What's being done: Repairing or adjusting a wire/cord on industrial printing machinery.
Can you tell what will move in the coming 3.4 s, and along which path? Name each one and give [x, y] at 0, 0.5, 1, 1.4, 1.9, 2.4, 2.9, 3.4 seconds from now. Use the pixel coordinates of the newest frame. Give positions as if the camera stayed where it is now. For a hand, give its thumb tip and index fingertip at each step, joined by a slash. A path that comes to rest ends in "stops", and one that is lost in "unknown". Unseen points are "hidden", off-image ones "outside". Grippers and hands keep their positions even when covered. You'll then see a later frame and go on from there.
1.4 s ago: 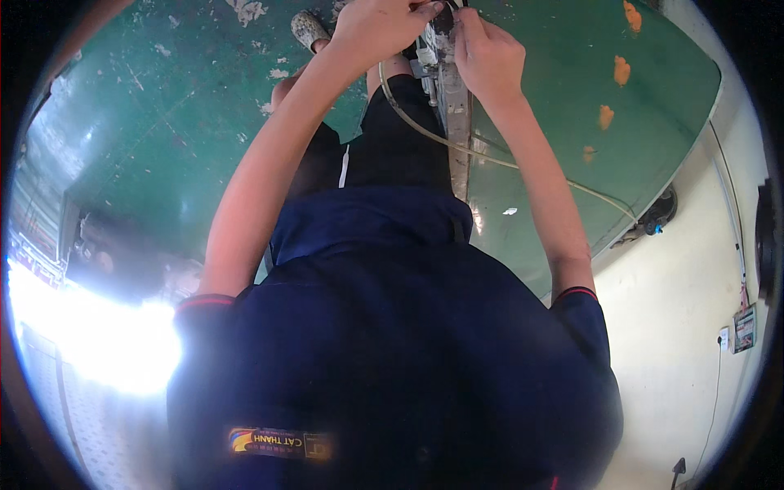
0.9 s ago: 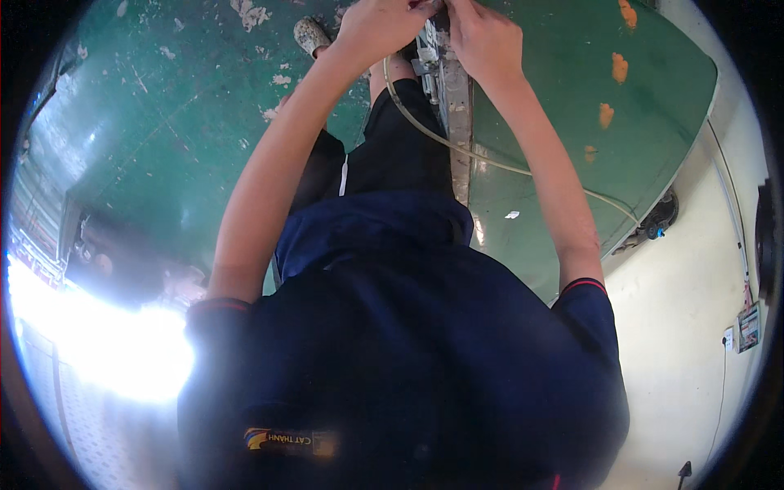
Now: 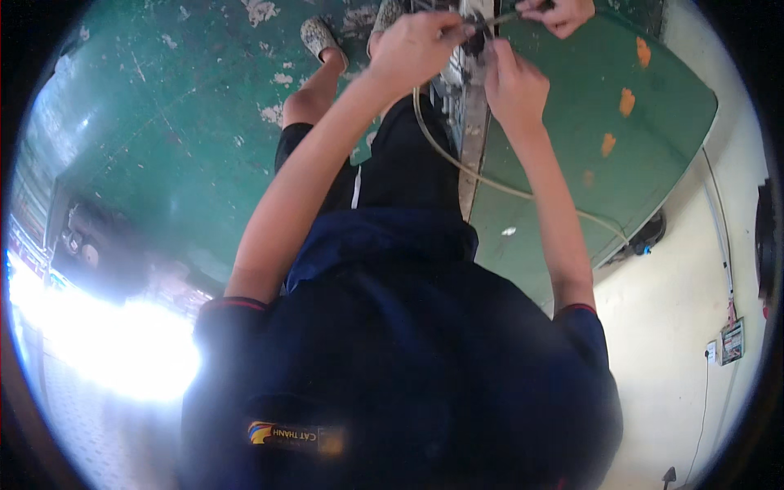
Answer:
translucent yellowish cord: [478, 176] [496, 173] [594, 187] [543, 173] [668, 96] stops
small flat metal blade: [489, 34] [508, 51] [527, 72] [555, 89] [591, 79] [583, 40] stops
white earbud case: hidden hidden hidden hidden hidden [296, 53] outside hidden
left hand: [468, 34]/[456, 26] [468, 30]/[458, 35] outside/[392, 12] [335, 3]/outside outside outside outside unknown
right hand: [489, 47]/[489, 39] [490, 51]/[493, 49] [534, 93]/[537, 97] [562, 97]/[564, 99] [571, 100]/[587, 100] [632, 111]/[646, 102] [541, 29]/[545, 13] outside

